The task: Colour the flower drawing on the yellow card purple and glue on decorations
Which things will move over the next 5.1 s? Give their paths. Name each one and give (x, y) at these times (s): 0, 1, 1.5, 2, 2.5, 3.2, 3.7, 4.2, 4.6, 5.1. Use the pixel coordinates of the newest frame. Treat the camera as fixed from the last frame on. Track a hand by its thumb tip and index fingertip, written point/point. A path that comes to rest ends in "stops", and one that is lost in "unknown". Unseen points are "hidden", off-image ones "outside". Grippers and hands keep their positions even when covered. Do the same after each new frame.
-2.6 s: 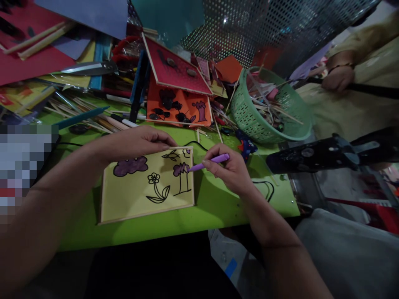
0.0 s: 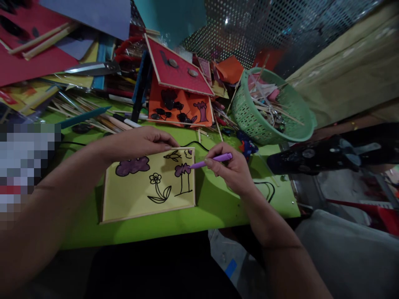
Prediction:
right hand: (203, 159)/(206, 161) (203, 159)/(207, 162) (202, 163)/(207, 165) (203, 164)/(207, 166) (203, 163)/(207, 165) (203, 163)/(207, 166) (202, 165)/(206, 168) (202, 162)/(205, 163) (198, 165)/(202, 165) (198, 167)/(201, 167)

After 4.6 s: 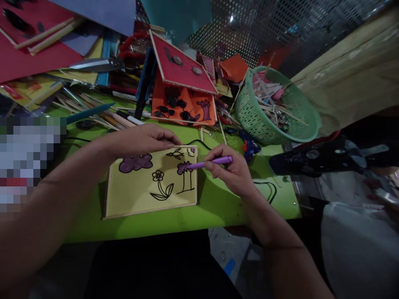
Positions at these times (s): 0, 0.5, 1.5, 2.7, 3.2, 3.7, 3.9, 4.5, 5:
purple marker: (210, 163) (209, 164) (206, 167) (198, 150) (206, 155) (202, 162) stops
yellow card with flower drawing: (153, 182) (153, 182) (153, 182) (150, 164) (150, 170) stops
left hand: (176, 147)/(180, 148) (176, 147)/(181, 149) (174, 146)/(180, 149) (165, 127)/(167, 130) (171, 134)/(169, 137) (174, 138)/(174, 141) stops
right hand: (201, 164)/(205, 164) (201, 165)/(203, 165) (198, 170)/(201, 169) (202, 153)/(197, 146) (202, 158)/(200, 154) (197, 163)/(194, 161) stops

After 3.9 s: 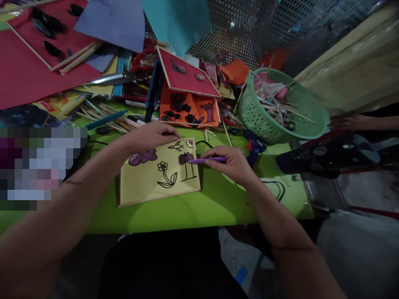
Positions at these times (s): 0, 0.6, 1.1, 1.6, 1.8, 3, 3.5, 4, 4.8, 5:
purple marker: (208, 160) (207, 162) (208, 159) (203, 162) (205, 160) (214, 162) (218, 151) (220, 151) stops
red framed card with blue stone: hidden hidden hidden hidden hidden hidden hidden (197, 64) (220, 71) (215, 84)
left hand: (178, 139)/(179, 143) (179, 139)/(179, 142) (180, 139)/(181, 143) (178, 139)/(179, 143) (180, 133)/(179, 136) (193, 65)/(196, 56) unknown
right hand: (203, 161)/(200, 160) (202, 163)/(199, 161) (203, 162)/(199, 161) (201, 163)/(197, 162) (202, 162)/(198, 160) (213, 163)/(205, 160) (218, 155)/(210, 148) stops

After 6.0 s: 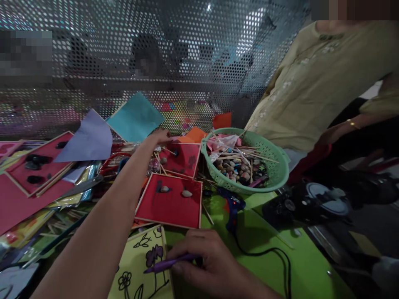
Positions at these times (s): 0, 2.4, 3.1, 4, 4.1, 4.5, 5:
purple marker: (171, 262) (164, 271) (166, 271) (169, 278) (169, 278) (170, 277) (171, 274)
pink card with pebble insect: hidden hidden (149, 139) (143, 153) stops
right hand: (171, 270)/(161, 264) (167, 276)/(163, 270) (168, 276)/(163, 270) (169, 284)/(161, 276) stops

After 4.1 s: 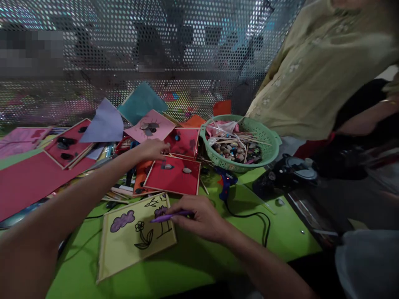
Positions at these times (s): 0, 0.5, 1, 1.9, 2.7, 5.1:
red framed card with two grey pebbles: (173, 175) (172, 177) (169, 172) (161, 160) (154, 140) (134, 137)
red framed card with black stones: (70, 143) (70, 143) (70, 143) (70, 143) (70, 143) outside

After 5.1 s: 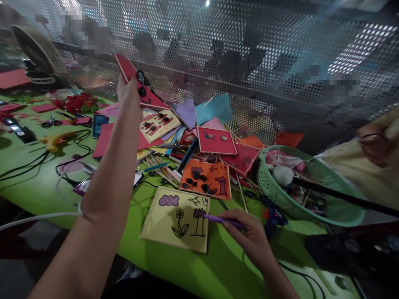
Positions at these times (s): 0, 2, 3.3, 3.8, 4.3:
red framed card with black stones: (141, 85) (218, 153) stops
yellow card with pebble snails: (159, 125) (137, 108) (175, 99) (210, 122) (219, 136)
left hand: (133, 80)/(133, 72) (126, 83)/(131, 92) (154, 75)/(160, 74) (197, 94)/(200, 101) unknown

